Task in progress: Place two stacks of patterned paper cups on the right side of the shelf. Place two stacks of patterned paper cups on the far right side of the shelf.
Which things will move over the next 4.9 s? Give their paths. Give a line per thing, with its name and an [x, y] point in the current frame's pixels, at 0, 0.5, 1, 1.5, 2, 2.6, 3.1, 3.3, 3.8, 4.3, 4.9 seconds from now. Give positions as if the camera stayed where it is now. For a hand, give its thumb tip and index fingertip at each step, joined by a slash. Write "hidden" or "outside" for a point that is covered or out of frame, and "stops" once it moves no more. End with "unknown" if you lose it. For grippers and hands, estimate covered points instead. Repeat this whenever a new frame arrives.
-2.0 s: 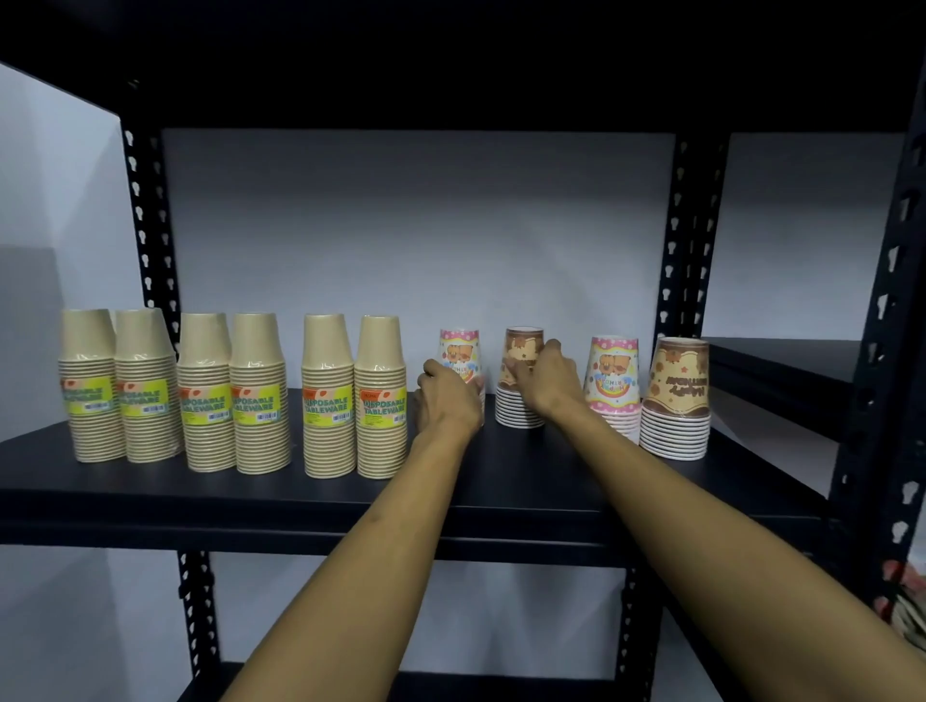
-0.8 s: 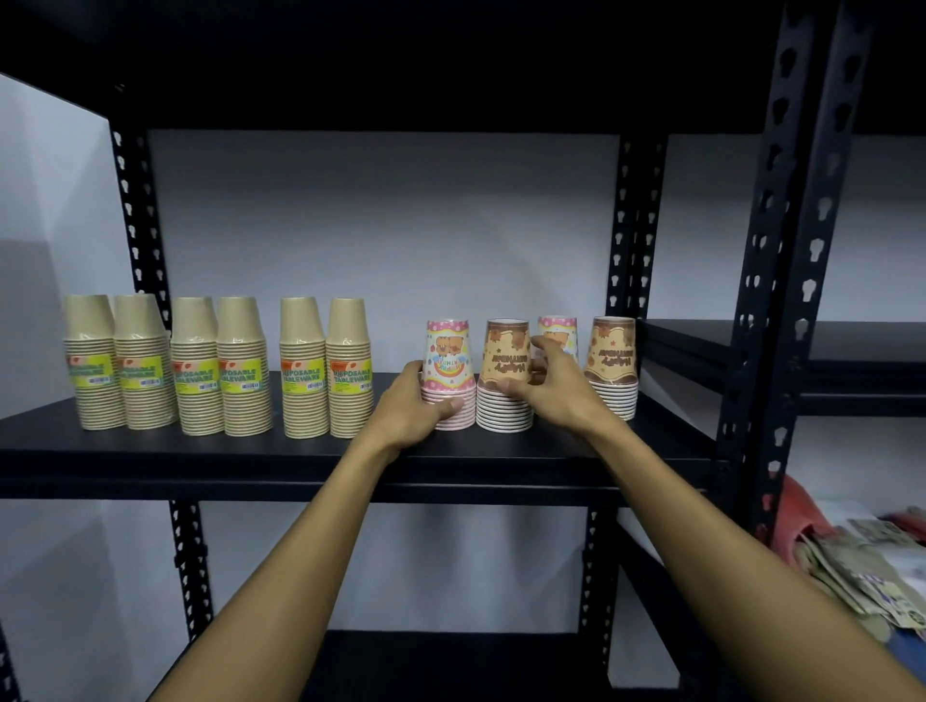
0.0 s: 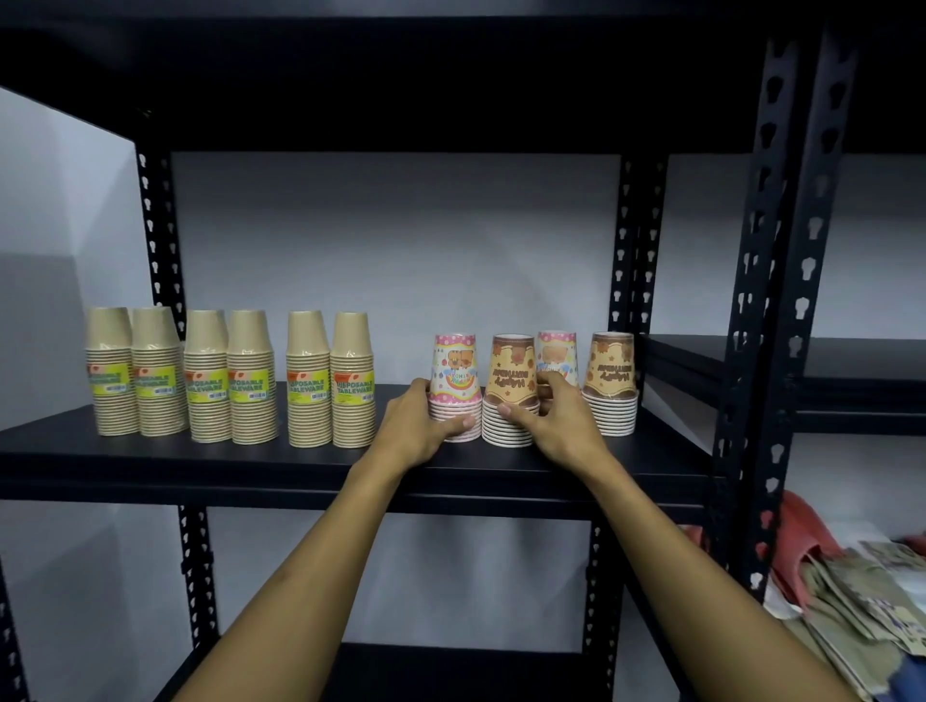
beige paper cup stack: [208, 376] [208, 376] [208, 376] [208, 376] [208, 376] [208, 376] [203, 373] [215, 372] [231, 370] [205, 357] [205, 357]
beige paper cup stack: [252, 376] [252, 376] [252, 376] [252, 376] [252, 376] [252, 376] [242, 375] [261, 372] [272, 369] stops
beige paper cup stack: [308, 379] [308, 379] [308, 379] [308, 379] [308, 379] [308, 379] [308, 379] [308, 379] [308, 379] [308, 379] [328, 374]
left hand: [475, 419]/[439, 387] [474, 422]/[438, 396] [453, 432]/[419, 416] [386, 502]/[392, 450] [197, 465]/[209, 428] [162, 379]/[151, 342] [200, 390]/[186, 361] [213, 387]/[202, 364] [230, 387]/[217, 365] [209, 363]/[191, 324] [324, 403]/[312, 367]
right hand: [496, 408]/[531, 375] [503, 417]/[531, 383] [503, 426]/[545, 407] [437, 479]/[476, 473] [305, 460]/[331, 467] [195, 379]/[237, 358] [202, 392]/[230, 380] [233, 395]/[256, 377] [257, 397]/[282, 371] [268, 370]/[287, 366] [332, 387]/[371, 365]

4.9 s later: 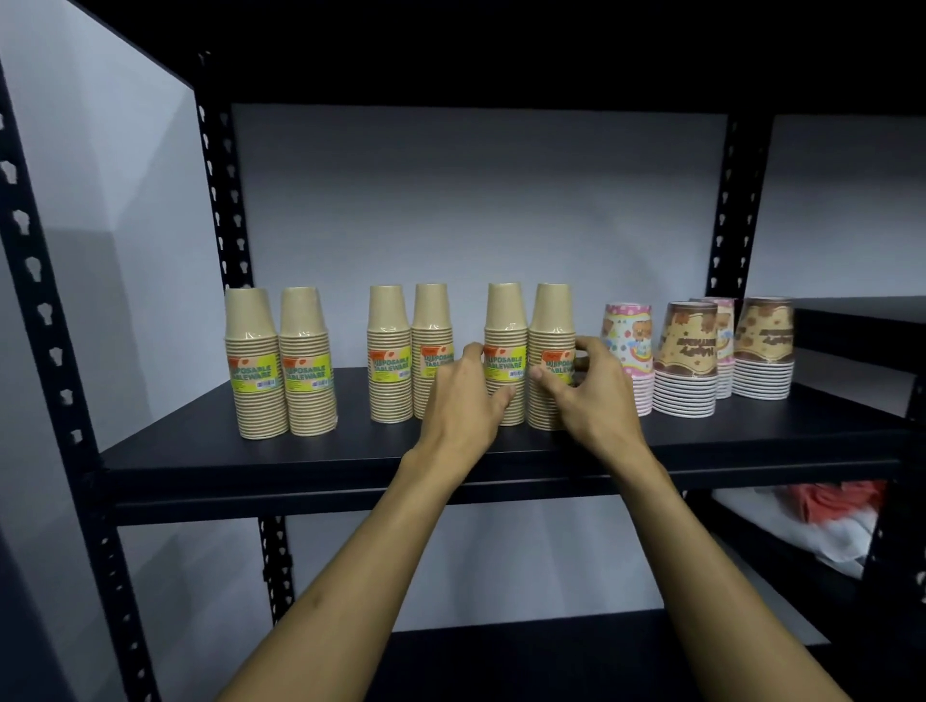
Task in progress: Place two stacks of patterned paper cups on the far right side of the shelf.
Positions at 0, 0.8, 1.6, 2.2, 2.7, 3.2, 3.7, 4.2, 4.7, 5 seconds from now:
beige paper cup stack: [389, 353] [389, 353] [397, 344] [402, 331] [398, 326] [397, 326] [396, 326] [395, 325] [344, 309] [344, 309]
beige paper cup stack: [433, 350] [433, 350] [439, 344] [439, 332] [435, 330] [435, 331] [435, 331] [435, 330] [427, 327] [427, 327]
beige paper cup stack: [505, 353] [537, 351] stops
beige paper cup stack: [551, 356] [583, 356] stops
left hand: [513, 385]/[487, 347] [431, 346]/[399, 299] [411, 373]/[384, 353] [417, 359]/[393, 344] [414, 355]/[388, 340] [408, 356]/[387, 341] [411, 355]/[387, 338] [419, 354]/[384, 331] [421, 355]/[400, 309] [299, 353]/[278, 309]
right hand: [532, 367]/[561, 341] [468, 343]/[498, 310] [430, 356]/[446, 343] [431, 346]/[448, 336] [426, 348]/[445, 333] [424, 349]/[445, 333] [424, 350]/[445, 334] [421, 351]/[451, 334] [420, 367]/[434, 352] [358, 382]/[388, 356]

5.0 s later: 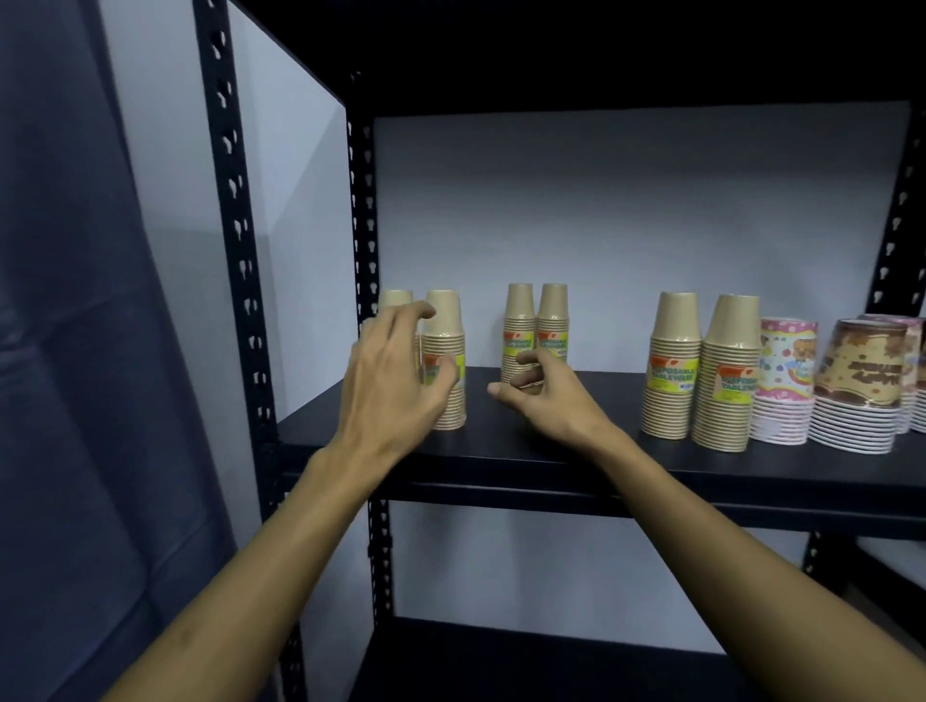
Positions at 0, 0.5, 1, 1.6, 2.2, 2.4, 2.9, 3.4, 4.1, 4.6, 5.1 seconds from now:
beige paper cup stack: [395, 326] [390, 360] [427, 357] [492, 352] [509, 346] [512, 345] [515, 344] stops
beige paper cup stack: [444, 359] [438, 359] [472, 359] [533, 355] [546, 349] [549, 348] [552, 345] stops
left hand: [446, 354]/[429, 312] [409, 389]/[376, 337] [444, 386]/[414, 336] [509, 382]/[479, 348] [523, 377]/[493, 353] [526, 375]/[494, 351] [528, 372]/[498, 350] [531, 371]/[502, 349] [531, 374]/[503, 355] [531, 373]/[503, 357] [525, 398]/[485, 378]
right hand: [489, 383]/[513, 359] [424, 384]/[452, 354] [460, 384]/[478, 354] [522, 377]/[544, 353] [539, 371]/[559, 353] [541, 370]/[561, 352] [542, 368]/[562, 351] [547, 368]/[566, 351] [544, 366]/[564, 355] [542, 368]/[562, 361] [547, 395]/[571, 384]

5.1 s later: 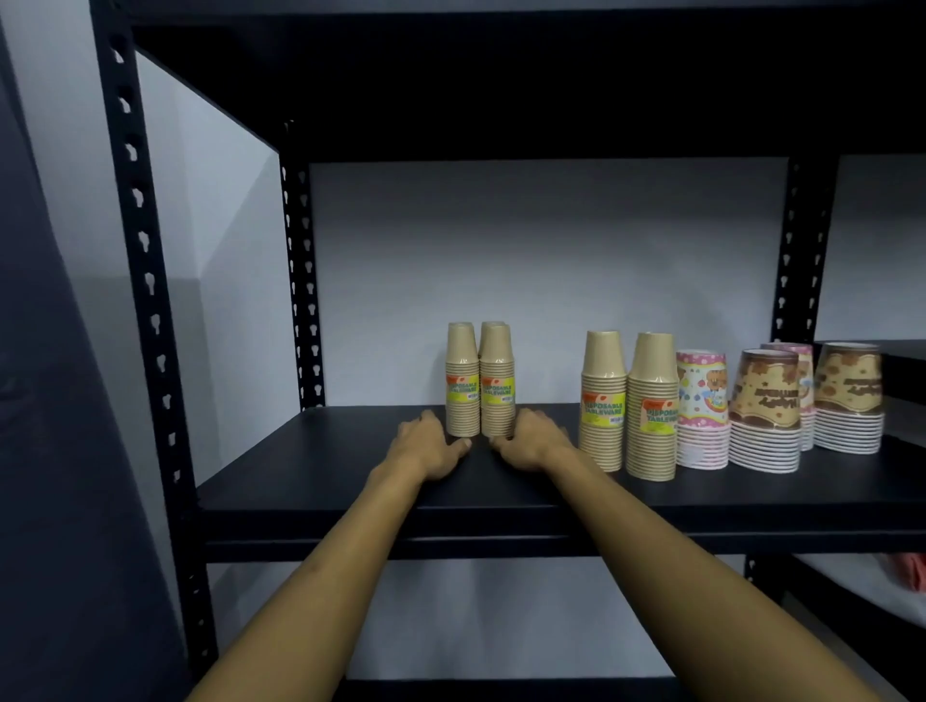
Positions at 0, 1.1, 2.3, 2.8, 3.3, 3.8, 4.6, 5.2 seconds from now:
beige paper cup stack: [602, 401] [602, 401] [474, 400] [459, 392] stops
beige paper cup stack: [653, 405] [653, 405] [522, 399] [501, 391] stops
left hand: [469, 440]/[430, 421] [607, 464]/[565, 423] [496, 446]/[459, 419] [470, 429]/[443, 404] [475, 425]/[444, 403] stops
right hand: [491, 436]/[515, 422] [672, 451]/[685, 442] [511, 420]/[527, 402] [489, 412]/[508, 395] [488, 410]/[504, 396] [491, 409]/[506, 395] [488, 412]/[508, 399] [486, 424]/[509, 399]

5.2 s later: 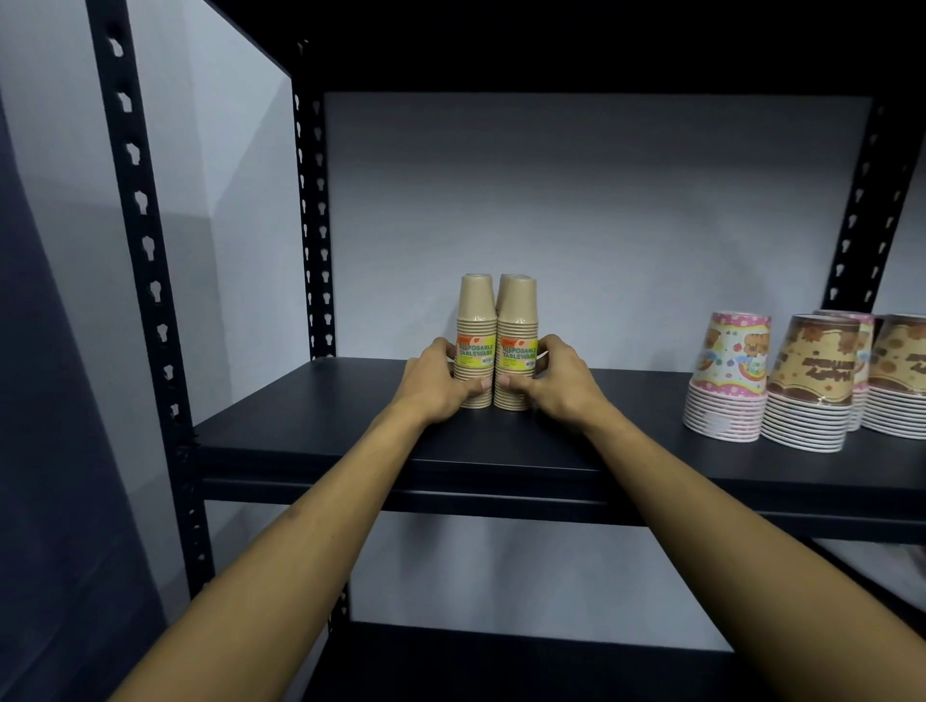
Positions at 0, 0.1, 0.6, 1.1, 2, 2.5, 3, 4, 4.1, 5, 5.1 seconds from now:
pink bear-print cup stack: [729, 376] [729, 376] [729, 376] [729, 376] [729, 376] [743, 375] [657, 367] [588, 343] stops
brown birthday-print cup stack: [812, 382] [812, 382] [812, 382] [812, 382] [812, 382] [819, 383] [721, 371] [638, 347] stops
left hand: [491, 382]/[460, 356] [491, 382]/[460, 356] [492, 382]/[460, 356] [473, 412]/[438, 410] [741, 426]/[681, 394] [784, 409]/[710, 360] [685, 401]/[629, 364] [600, 368]/[560, 342] [600, 367]/[561, 341] [598, 367]/[558, 348] [597, 369]/[559, 348]
right hand: [499, 378]/[526, 354] [499, 379]/[526, 354] [498, 379]/[527, 354] [544, 420]/[558, 422] [803, 405]/[805, 424] [829, 394]/[845, 366] [723, 383]/[732, 357] [636, 356]/[648, 340] stops

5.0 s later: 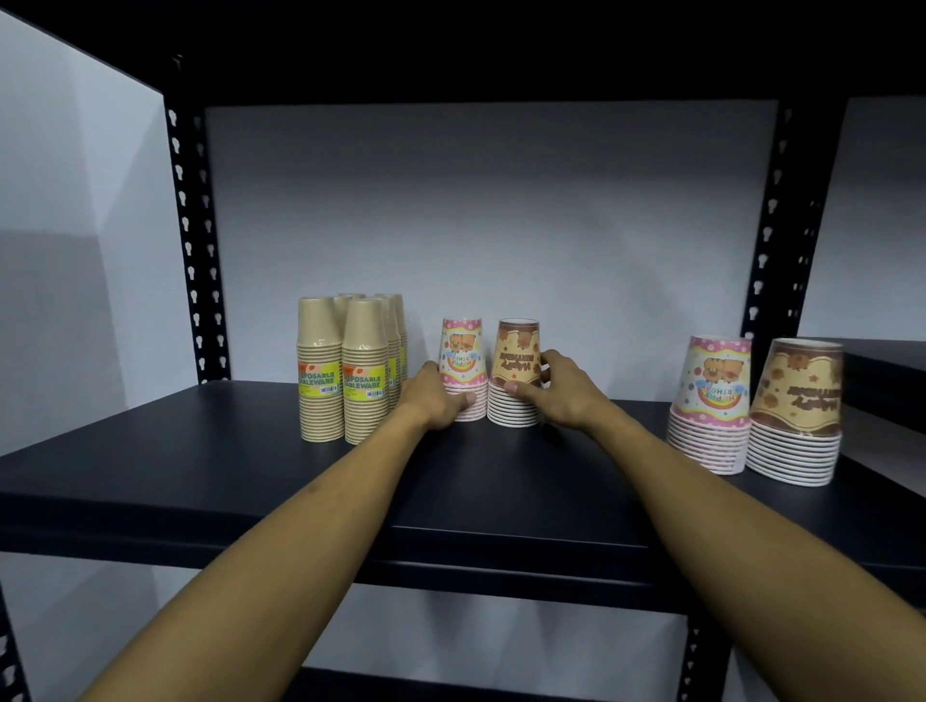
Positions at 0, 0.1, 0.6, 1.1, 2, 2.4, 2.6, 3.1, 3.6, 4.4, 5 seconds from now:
pink bear-print cup stack: [712, 404] [712, 404] [712, 404] [712, 404] [712, 404] [724, 404] [713, 407] [576, 407] [458, 393] [453, 384] [456, 382]
brown birthday-print cup stack: [796, 411] [796, 411] [796, 411] [796, 411] [796, 411] [797, 410] [791, 412] [653, 412] [526, 399] [513, 391] [516, 389]
left hand: [475, 396]/[442, 374] [474, 397]/[443, 374] [474, 399]/[441, 374] [493, 439]/[452, 425] [761, 491]/[681, 425] [769, 434]/[699, 403] [753, 440]/[687, 404] [603, 445]/[560, 405] [479, 427]/[443, 395] [473, 412]/[435, 388] [475, 412]/[434, 387]
right hand: [507, 384]/[528, 361] [506, 383]/[528, 361] [505, 384]/[528, 362] [530, 432]/[554, 436] [826, 456]/[865, 426] [797, 420]/[845, 382] [784, 427]/[804, 400] [638, 428]/[658, 400] [507, 413]/[540, 384] [498, 402]/[529, 376] [501, 400]/[531, 375]

